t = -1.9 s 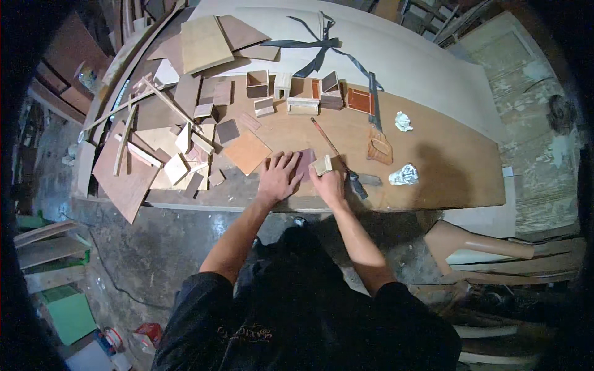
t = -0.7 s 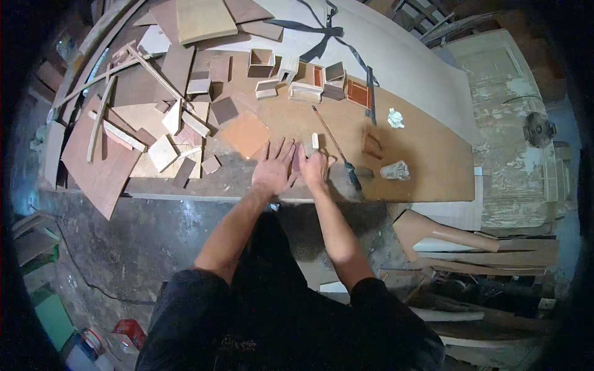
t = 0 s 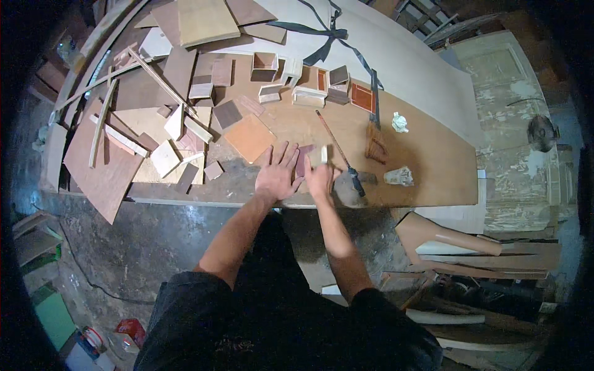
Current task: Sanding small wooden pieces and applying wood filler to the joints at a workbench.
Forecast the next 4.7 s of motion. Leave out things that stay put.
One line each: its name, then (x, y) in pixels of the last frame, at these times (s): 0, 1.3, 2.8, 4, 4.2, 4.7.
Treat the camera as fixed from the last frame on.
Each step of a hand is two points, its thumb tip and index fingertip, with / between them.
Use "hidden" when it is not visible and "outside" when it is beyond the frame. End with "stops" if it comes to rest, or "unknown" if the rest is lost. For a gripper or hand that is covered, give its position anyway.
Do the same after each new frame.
pale rectangular wood piece: (323, 155) (330, 151) (332, 150) (314, 178) (324, 165) (314, 157)
right hand: (305, 157)/(313, 164) (310, 155)/(319, 164) (312, 154)/(318, 164) (304, 180)/(310, 178) (311, 169)/(315, 172) (308, 166)/(312, 168)

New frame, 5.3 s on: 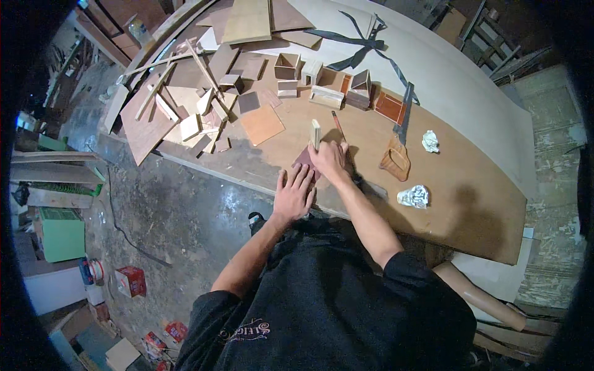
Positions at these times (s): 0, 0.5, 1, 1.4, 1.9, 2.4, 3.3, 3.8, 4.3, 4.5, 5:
pale rectangular wood piece: (316, 134) (324, 157) (313, 151) (313, 141) (317, 154) (322, 162) (314, 156) (310, 149) (308, 146) (322, 172) (319, 164)
left hand: (313, 191)/(311, 171) (309, 180)/(302, 171) (302, 172)/(298, 155) stops
right hand: (309, 146)/(319, 156) (315, 162)/(321, 162) (307, 160)/(314, 161) (305, 151)/(311, 151) (310, 162)/(315, 162) (313, 169)/(319, 169) (309, 163)/(314, 163) (305, 157)/(312, 158) (303, 156)/(312, 156) (315, 174)/(320, 172) (312, 169)/(318, 170)

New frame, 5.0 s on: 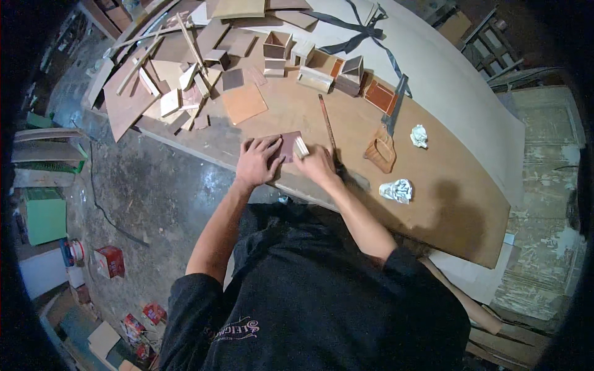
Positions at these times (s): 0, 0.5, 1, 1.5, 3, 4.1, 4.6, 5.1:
pale rectangular wood piece: (301, 147) (294, 143) (295, 139) (295, 137) (331, 166) (253, 152) (253, 162) (250, 159)
brown rectangular plywood piece: hidden hidden hidden hidden hidden hidden (253, 177) (244, 150)
left hand: (281, 159)/(280, 141) (281, 159)/(280, 142) (280, 160)/(279, 142) (284, 160)/(283, 143) (279, 156)/(283, 137) (237, 138)/(244, 141) (247, 162)/(258, 158) (246, 148)/(254, 154)
right hand: (293, 153)/(300, 154) (290, 151)/(295, 150) (288, 148)/(290, 145) (289, 145)/(298, 146) (319, 162)/(314, 167) (261, 155)/(281, 141) (269, 154)/(275, 151) (259, 150)/(266, 140)

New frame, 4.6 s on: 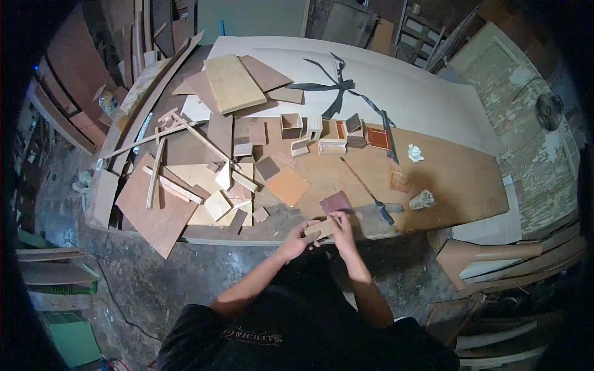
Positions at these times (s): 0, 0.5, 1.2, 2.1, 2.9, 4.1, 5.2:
pale rectangular wood piece: (318, 230) (314, 229) (330, 178) (296, 154) (257, 117) (339, 180) (316, 175)
brown rectangular plywood piece: (324, 241) (308, 223) (329, 221) (283, 212) (287, 220) (338, 207) (344, 221)
left hand: (318, 232)/(321, 225) (310, 221)/(315, 223) (321, 225)/(327, 234) (294, 222)/(288, 225) (302, 232)/(297, 231) (333, 225)/(312, 202) (324, 240)/(313, 226)
right hand: (328, 218)/(330, 215) (319, 219)/(318, 208) (331, 183)/(328, 176) (288, 161)/(289, 148) (257, 120)/(261, 102) (346, 186)/(346, 179) (320, 184)/(316, 182)

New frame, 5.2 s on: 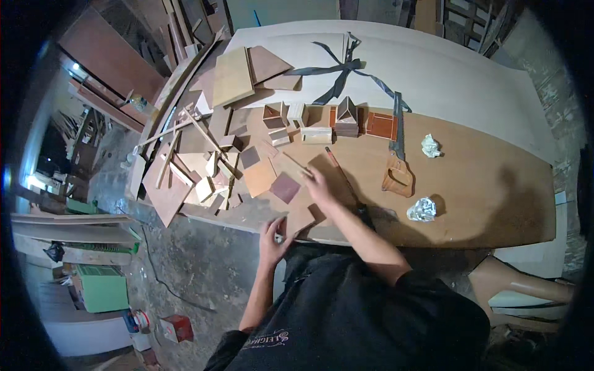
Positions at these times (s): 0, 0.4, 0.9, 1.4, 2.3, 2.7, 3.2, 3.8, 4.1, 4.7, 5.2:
pale rectangular wood piece: (297, 166) (318, 192) (316, 194) (316, 194) (316, 195) (317, 197) stops
brown rectangular plywood piece: (301, 220) (319, 211) stops
left hand: (292, 235)/(282, 218) (304, 215)/(294, 194) (300, 204)/(297, 191) (300, 205)/(298, 196) (299, 201)/(297, 192) (299, 203)/(298, 194) (298, 203)/(297, 194) (299, 207)/(297, 197) stops
right hand: (298, 176)/(299, 173) (327, 195)/(326, 186) (324, 197)/(321, 188) (326, 196)/(323, 183) (333, 200)/(334, 191) (334, 203)/(335, 195) (333, 206)/(334, 197) (334, 208)/(335, 200) (334, 209)/(337, 202) (335, 209)/(339, 200) (335, 208)/(338, 197)

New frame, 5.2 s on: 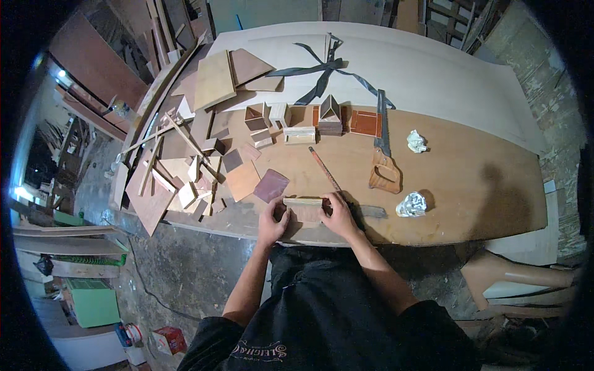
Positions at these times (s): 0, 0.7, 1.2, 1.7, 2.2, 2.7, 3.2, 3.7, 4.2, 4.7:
pale rectangular wood piece: (303, 201) (305, 200) (305, 200) (305, 200) (305, 200) (305, 200) (287, 210) (298, 190) (373, 201) (379, 203)
left hand: (290, 210)/(286, 199) (270, 219)/(268, 209) (248, 262)/(249, 255) (248, 287)/(250, 280) (266, 287)/(270, 281) (271, 272)/(275, 267) (288, 214)/(287, 195) (290, 200)/(288, 194) (370, 214)/(371, 202) (381, 215)/(380, 206)
right hand: (322, 209)/(325, 198) (341, 207)/(346, 196) (304, 259)/(310, 256) (252, 288)/(257, 286) (268, 281)/(273, 280) (298, 277)/(302, 271) (384, 245)/(390, 240) (413, 214)/(419, 211) stops

